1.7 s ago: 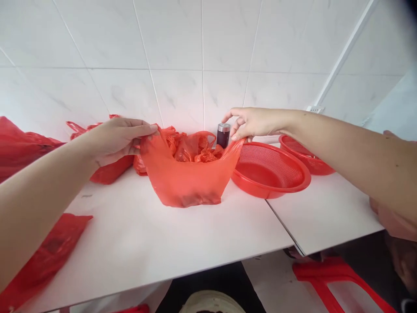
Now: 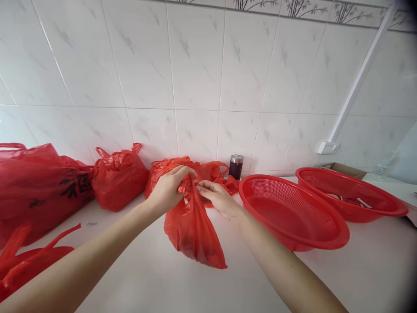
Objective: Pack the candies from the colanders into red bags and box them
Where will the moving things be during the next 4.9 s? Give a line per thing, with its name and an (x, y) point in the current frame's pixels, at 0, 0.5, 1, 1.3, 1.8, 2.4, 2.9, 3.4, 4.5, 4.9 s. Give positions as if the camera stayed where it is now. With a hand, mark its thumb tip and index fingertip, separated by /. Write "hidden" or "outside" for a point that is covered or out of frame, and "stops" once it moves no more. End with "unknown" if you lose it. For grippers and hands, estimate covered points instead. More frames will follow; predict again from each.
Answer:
red plastic bag: (193, 228) (183, 223) (186, 224) (186, 227) (190, 229) (192, 228) (184, 235) (179, 221) hidden hidden
left hand: (190, 186)/(198, 182) (151, 213)/(153, 219) (183, 196)/(182, 203) (184, 204)/(180, 207) (186, 209)/(184, 206) (185, 207)/(182, 205) (167, 204)/(164, 202) (170, 215)/(169, 213) (179, 266)/(179, 263) (219, 227)/(221, 217)
right hand: (196, 186)/(196, 191) (210, 199)/(216, 206) (197, 219)/(196, 217) (205, 232)/(198, 232) (207, 229)/(203, 229) (209, 220)/(209, 220) (211, 220)/(216, 224) (219, 213)/(222, 209) (222, 209)/(219, 206) (235, 193)/(233, 188)

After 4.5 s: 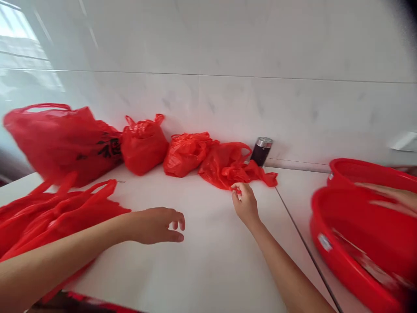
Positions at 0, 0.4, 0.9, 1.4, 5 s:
red plastic bag: (264, 177) (266, 176) (280, 145) (238, 189) (276, 252)
handful of wrapped candies: (377, 271) (377, 271) (377, 271) (377, 271) (314, 198)
left hand: (182, 236)/(183, 233) (229, 209)/(233, 200) (237, 183)/(240, 177) (218, 173)/(219, 176) (237, 226)/(229, 203)
right hand: (236, 193)/(233, 189) (254, 179)/(253, 174) (280, 161)/(283, 149) (265, 196)/(256, 187) (310, 212)/(300, 200)

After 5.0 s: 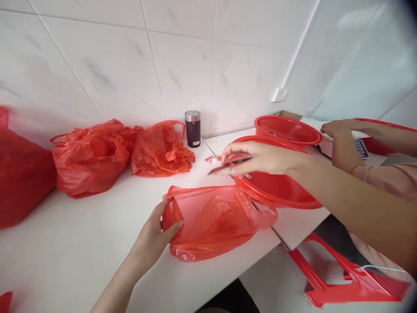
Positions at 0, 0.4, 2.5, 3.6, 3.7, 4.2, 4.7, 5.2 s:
red plastic bag: (215, 221) (203, 222) (195, 226) (154, 221) (149, 219) (152, 238) (144, 212) (142, 223)
handful of wrapped candies: (227, 162) (194, 221) (194, 221) hidden hidden hidden hidden hidden
left hand: (181, 216)/(171, 197) (173, 225)/(163, 198) (155, 220)/(149, 208) (40, 115)/(65, 104) (105, 140)/(125, 99) (154, 141)/(142, 166) (141, 137)/(137, 167) (140, 145)/(144, 161)
right hand: (229, 174)/(221, 167) (213, 181)/(206, 174) (242, 203)/(233, 193) (221, 105)/(201, 110) (180, 103)/(159, 109) (170, 149)/(157, 146) (168, 141)/(159, 135) (134, 175)/(121, 172)

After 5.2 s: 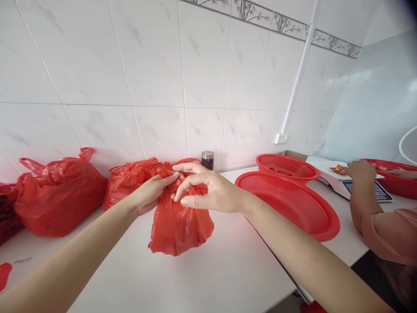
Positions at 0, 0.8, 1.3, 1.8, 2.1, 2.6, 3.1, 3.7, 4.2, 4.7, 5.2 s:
red plastic bag: (181, 223) (178, 230) (174, 225) (177, 225) (180, 226) (183, 223) (182, 223) (184, 224) (166, 241) outside outside
left hand: (182, 175)/(182, 185) (174, 204)/(189, 194) (153, 212)/(156, 222) (157, 215)/(160, 212) (164, 214)/(161, 212) (167, 214)/(164, 210) (165, 214)/(162, 211) (161, 205)/(161, 199) (155, 224)/(154, 225) outside outside
right hand: (186, 190)/(180, 188) (191, 192)/(195, 198) (188, 199)/(194, 201) (191, 211)/(194, 211) (196, 211)/(197, 210) (197, 211)/(197, 209) (197, 211)/(196, 210) (203, 198)/(201, 208) (201, 204)/(205, 201) (200, 209)/(202, 207) (167, 229)/(171, 226)

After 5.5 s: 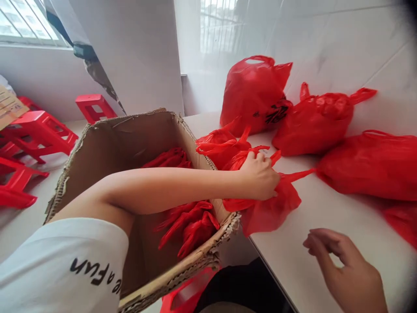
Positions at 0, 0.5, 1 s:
red plastic bag: (270, 203) (264, 186) (259, 196)
left hand: (278, 195)/(270, 181) (280, 171)/(269, 172) (259, 184)/(258, 173)
right hand: (309, 241)/(309, 236) (235, 232)/(225, 215) (235, 233)/(226, 216)

